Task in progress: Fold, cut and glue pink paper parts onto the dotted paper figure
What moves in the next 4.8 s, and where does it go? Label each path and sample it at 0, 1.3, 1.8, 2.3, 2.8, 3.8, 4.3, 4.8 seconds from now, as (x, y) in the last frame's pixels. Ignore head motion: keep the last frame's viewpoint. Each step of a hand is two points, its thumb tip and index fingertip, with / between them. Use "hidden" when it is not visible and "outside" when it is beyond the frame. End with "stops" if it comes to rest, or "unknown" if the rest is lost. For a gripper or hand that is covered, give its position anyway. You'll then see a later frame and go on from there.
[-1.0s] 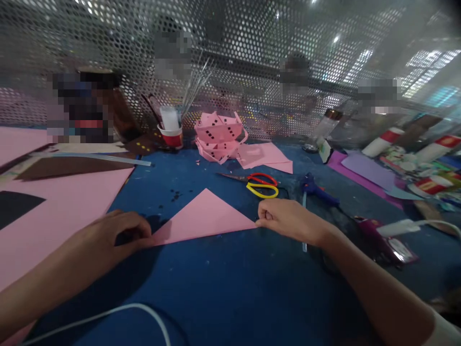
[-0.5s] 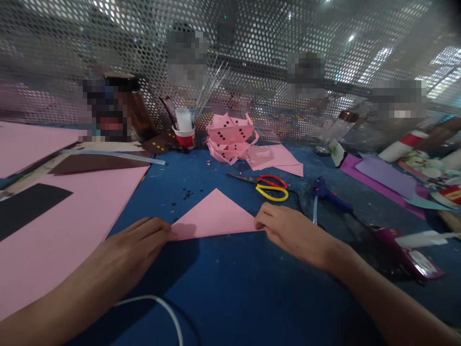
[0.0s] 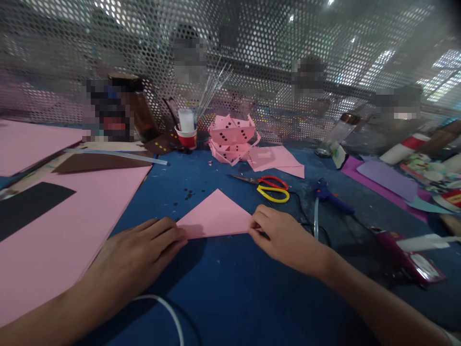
left hand: (183, 239)/(184, 238) (203, 230)/(206, 231) (191, 240)/(219, 234) (193, 254)/(219, 238) (175, 258)/(208, 238) (142, 259)/(177, 244) (156, 252)/(174, 248) (184, 238)/(191, 238)
right hand: (254, 227)/(254, 232) (237, 227)/(242, 229) (238, 229)/(233, 228) (238, 246)/(229, 240) (250, 245)/(241, 242) (267, 237)/(264, 240) (273, 234)/(263, 239) (262, 230)/(260, 234)

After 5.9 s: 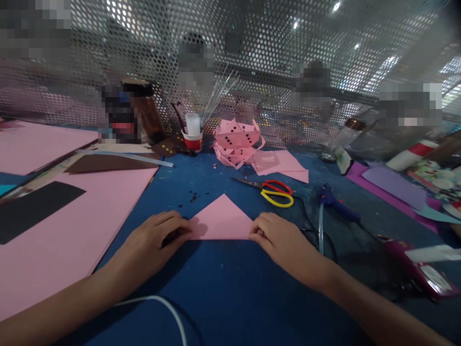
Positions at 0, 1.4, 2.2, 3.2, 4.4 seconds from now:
left hand: (192, 231)/(192, 231) (187, 248)/(209, 237) (197, 255)/(216, 235) (206, 263)/(218, 241) (204, 267)/(211, 242)
right hand: (253, 233)/(254, 239) (258, 237)/(255, 240) (252, 246)/(243, 236) (231, 264)/(228, 238) (246, 258)/(246, 255)

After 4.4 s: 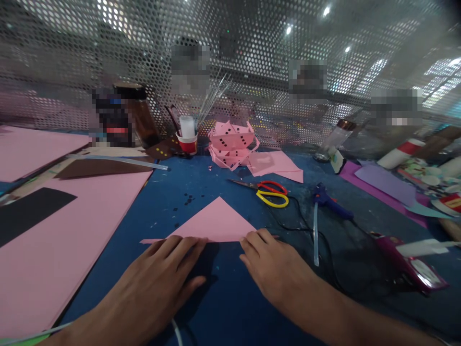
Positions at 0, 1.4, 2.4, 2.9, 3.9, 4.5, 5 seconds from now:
left hand: (200, 270)/(207, 245) (177, 247)/(183, 249) (195, 241)/(196, 246) (197, 238)/(196, 240) (182, 242)/(196, 245) (181, 256)/(201, 244) (189, 261)/(209, 243)
right hand: (242, 259)/(242, 256) (268, 240)/(258, 246) (247, 245)/(247, 248) (248, 243)/(249, 246) (257, 238)/(254, 243) stops

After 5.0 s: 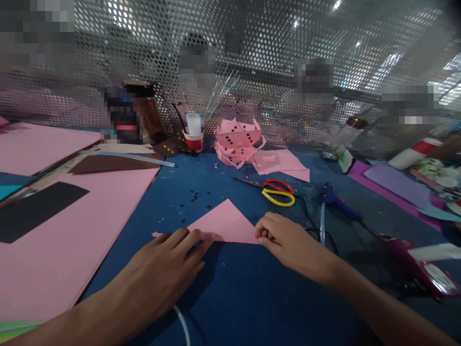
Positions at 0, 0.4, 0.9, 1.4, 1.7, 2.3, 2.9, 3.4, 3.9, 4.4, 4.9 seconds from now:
left hand: (196, 257)/(215, 240) (203, 258)/(220, 240) (206, 259)/(226, 242) (206, 259)/(223, 245) (208, 261)/(224, 245) (206, 262)/(222, 243) (201, 269)/(216, 242) (200, 274)/(211, 243) (198, 275)/(206, 241) (187, 277)/(197, 240) (179, 269)/(187, 240)
right hand: (264, 237)/(260, 241) (267, 237)/(260, 240) (275, 238)/(260, 240) (250, 250)/(229, 241) (247, 254)/(230, 240) (252, 259)/(235, 243) (267, 259)/(247, 244) (283, 264)/(257, 244) (300, 265)/(266, 248) (303, 261)/(270, 246) (299, 256)/(273, 245)

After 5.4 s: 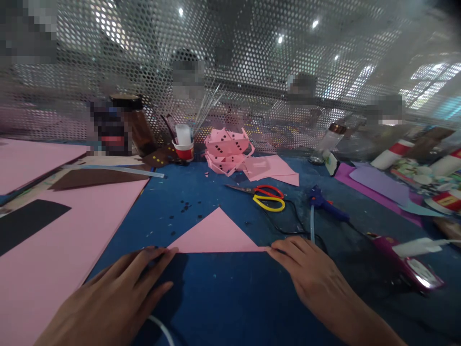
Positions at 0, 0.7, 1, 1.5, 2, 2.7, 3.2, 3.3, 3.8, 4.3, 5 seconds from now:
left hand: (163, 284)/(175, 250) (164, 280)/(175, 252) (167, 274)/(177, 255) (170, 268)/(176, 251) (170, 268)/(180, 251) (171, 257)/(177, 253) (174, 252)/(178, 250) stops
right hand: (291, 261)/(267, 252) (291, 260)/(267, 252) (282, 259)/(265, 250) (251, 249)/(247, 250) (255, 252)/(246, 250) (257, 251)/(250, 254) (254, 250)/(249, 255) (253, 249)/(249, 255) (251, 252)/(248, 256) (250, 248)/(249, 253) (251, 248)/(249, 252)

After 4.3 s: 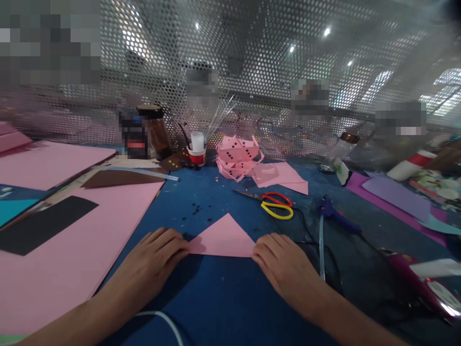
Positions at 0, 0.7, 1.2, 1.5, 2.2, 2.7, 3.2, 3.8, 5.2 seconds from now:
left hand: (186, 249)/(189, 252) (188, 251)/(188, 252) (191, 245)/(188, 250) (193, 244)/(187, 248) (191, 254)/(210, 247) (190, 256)/(214, 252) (199, 262)/(218, 255) (210, 276)/(225, 253) (220, 288)/(229, 258)
right hand: (257, 253)/(256, 258) (258, 253)/(256, 257) (257, 249)/(259, 255) (258, 247)/(262, 252) (257, 248)/(260, 250) (259, 247)/(260, 250) (254, 259)/(241, 251) (240, 274)/(235, 252) (235, 283)/(231, 256)

